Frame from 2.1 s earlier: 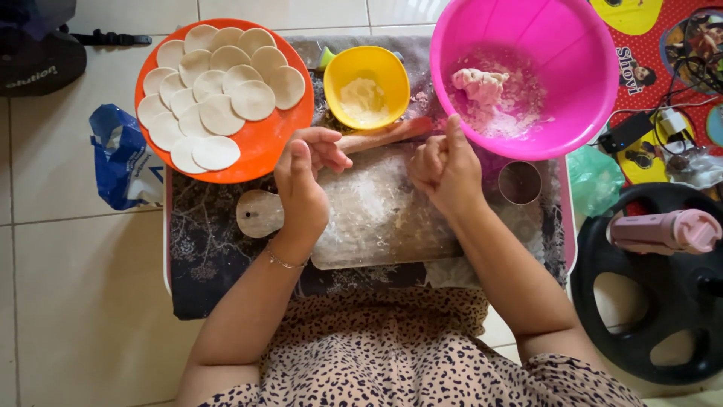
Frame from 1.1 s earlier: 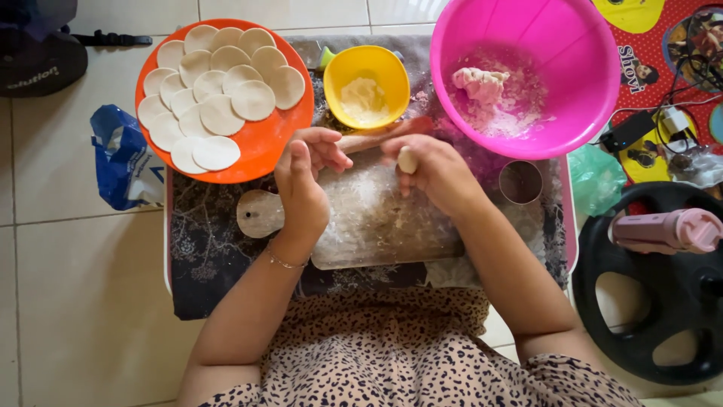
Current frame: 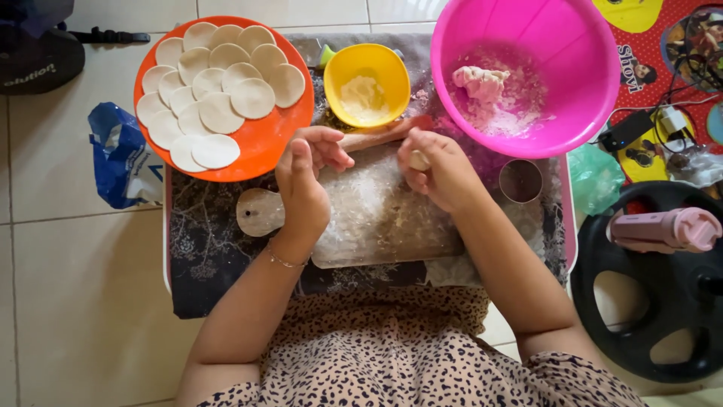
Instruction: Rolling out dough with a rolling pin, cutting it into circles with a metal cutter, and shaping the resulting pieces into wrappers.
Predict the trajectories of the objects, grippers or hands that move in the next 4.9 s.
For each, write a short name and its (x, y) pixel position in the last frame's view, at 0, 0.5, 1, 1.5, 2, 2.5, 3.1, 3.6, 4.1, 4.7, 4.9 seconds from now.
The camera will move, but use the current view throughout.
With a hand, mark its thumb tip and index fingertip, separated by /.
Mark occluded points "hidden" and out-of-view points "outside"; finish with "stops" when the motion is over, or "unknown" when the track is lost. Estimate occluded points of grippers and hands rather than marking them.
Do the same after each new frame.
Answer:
small piece of dough: (419, 161) (411, 163) (418, 161) (426, 159) (408, 161) (375, 168) (337, 176) (331, 168) (329, 166) stops
left hand: (293, 141)/(339, 138) (294, 139)/(340, 137) (292, 139)/(338, 136) (291, 139)/(338, 137) (322, 139)/(361, 145) (318, 126)/(324, 178) (345, 142)/(358, 143) (326, 142)/(344, 153) (287, 127)/(315, 173) (287, 127)/(316, 173) (308, 137)/(330, 142)
right hand: (417, 131)/(406, 153) (406, 146)/(399, 150) (456, 118)/(437, 171) (431, 120)/(406, 160) (408, 164)/(393, 148) (381, 196)/(379, 165) (403, 157)/(393, 138) (399, 154)/(392, 135) stops

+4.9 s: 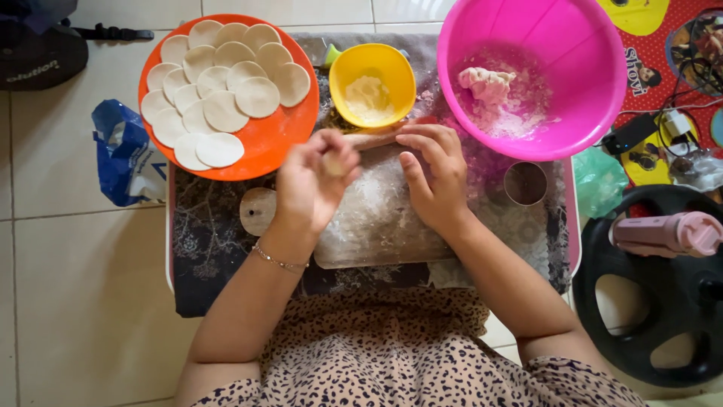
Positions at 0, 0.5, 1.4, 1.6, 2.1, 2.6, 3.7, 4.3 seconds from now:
small piece of dough: (333, 164) (330, 167) (325, 172) (333, 170) (352, 165) hidden (327, 174) (341, 162)
left hand: (316, 137)/(337, 142) (286, 124)/(307, 174) (313, 126)/(333, 173) (332, 134)/(348, 147) (348, 143)/(358, 137) (306, 125)/(320, 178) (323, 129)/(335, 152) (331, 133)/(347, 143)

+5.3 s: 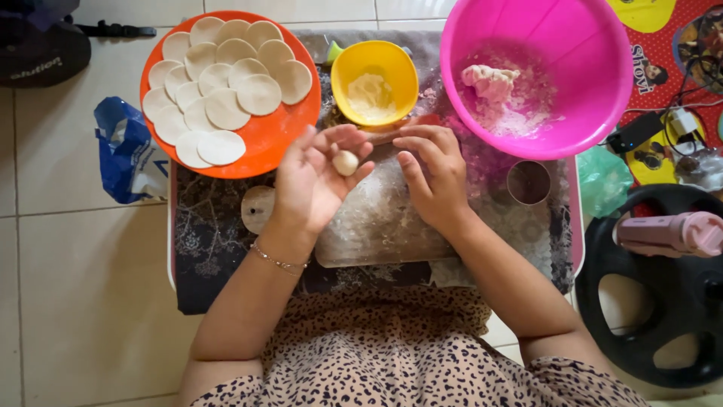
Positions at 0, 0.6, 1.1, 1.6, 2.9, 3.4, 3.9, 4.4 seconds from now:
small piece of dough: (346, 163) (387, 178) (389, 219) stops
wooden rolling pin: (377, 136) (377, 136) (370, 138) (355, 144) (388, 209) (389, 211) (388, 213) (391, 198)
left hand: (310, 127)/(351, 125) (376, 171)/(364, 133) (328, 165)/(322, 143) (304, 184)/(294, 158) (353, 221)/(350, 198) (341, 188)/(361, 165) (363, 185)/(338, 134) (367, 157)/(336, 106)
right hand: (403, 152)/(394, 142) (387, 186)/(390, 160) (409, 202)/(393, 172) (419, 190)/(410, 172) (436, 174)/(434, 155) (423, 182)/(426, 150) (415, 176)/(431, 135) (414, 151)/(427, 115)

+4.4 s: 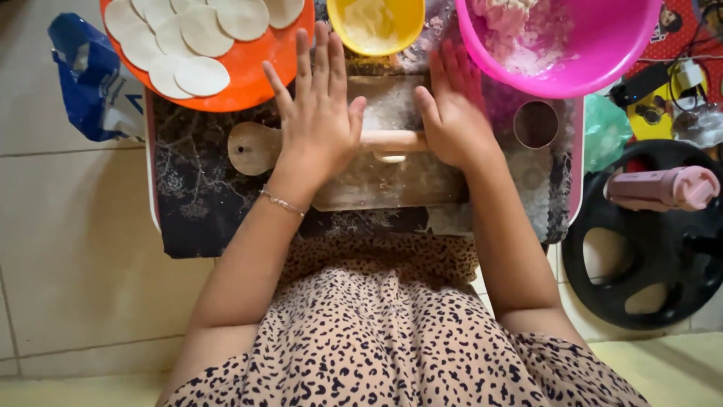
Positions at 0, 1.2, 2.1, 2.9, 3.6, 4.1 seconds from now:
small piece of dough: (391, 156) (391, 156) (391, 146) (399, 171) (413, 109) (377, 153)
wooden rolling pin: (391, 140) (388, 138) (391, 138) (409, 175) (441, 164) (467, 124)
left hand: (366, 94)/(333, 31) (374, 78)/(328, 21) (380, 83)/(334, 20) (403, 198)/(405, 141) (399, 102)/(405, 92) (355, 168)/(369, 158)
right hand: (419, 87)/(434, 48) (408, 83)/(419, 48) (404, 92)/(416, 53) (398, 196)/(413, 147) (481, 180)/(493, 159) (480, 164)/(506, 144)

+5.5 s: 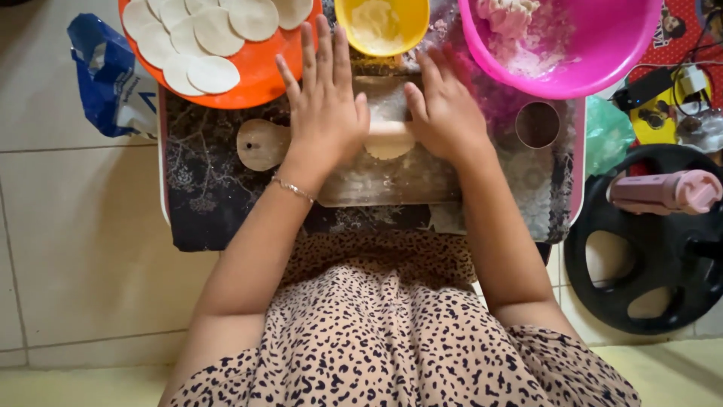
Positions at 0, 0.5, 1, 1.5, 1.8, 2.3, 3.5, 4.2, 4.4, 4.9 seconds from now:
wooden rolling pin: (390, 131) (389, 148) (387, 138) (388, 131) (387, 142) (390, 152) (389, 121) (389, 145) (389, 125) (390, 115)
left hand: (363, 93)/(337, 24) (375, 122)/(346, 63) (372, 110)/(345, 48) (374, 87)/(338, 26) (375, 115)/(343, 55) (379, 122)/(342, 64) (375, 53)/outside (375, 111)/(338, 54) (372, 71)/(333, 14) (365, 40)/outside
right hand: (407, 83)/(418, 51) (410, 120)/(425, 80) (407, 104)/(423, 63) (407, 81)/(429, 43) (408, 109)/(428, 67) (411, 113)/(434, 69) (404, 57)/(431, 25) (407, 104)/(431, 62) (407, 63)/(431, 38) (410, 46)/(435, 9)

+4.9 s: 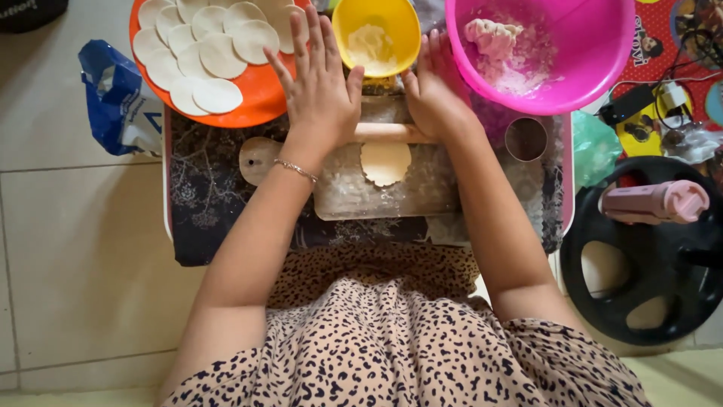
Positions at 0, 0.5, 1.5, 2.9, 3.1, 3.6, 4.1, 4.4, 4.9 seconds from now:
small piece of dough: (385, 161) (384, 165) (396, 160) (373, 150) stops
wooden rolling pin: (386, 132) (390, 171) (381, 125) (435, 125) stops
round metal cutter: (525, 139) (525, 139) (525, 139) (527, 162) (406, 161) (391, 152) (385, 147) stops
left hand: (361, 63)/(323, 13) (369, 145)/(338, 93) (403, 192)/(389, 156) (332, 137)/(339, 117) (337, 140)/(341, 121) (323, 139)/(331, 127) (321, 138)/(329, 127) stops
right hand: (403, 69)/(426, 34) (401, 142)/(422, 99) (409, 136)/(403, 113) (506, 167)/(560, 141) (395, 185)/(402, 116) (385, 182)/(375, 120) (350, 156)/(350, 115) (361, 142)/(368, 152) (366, 138)/(371, 148)

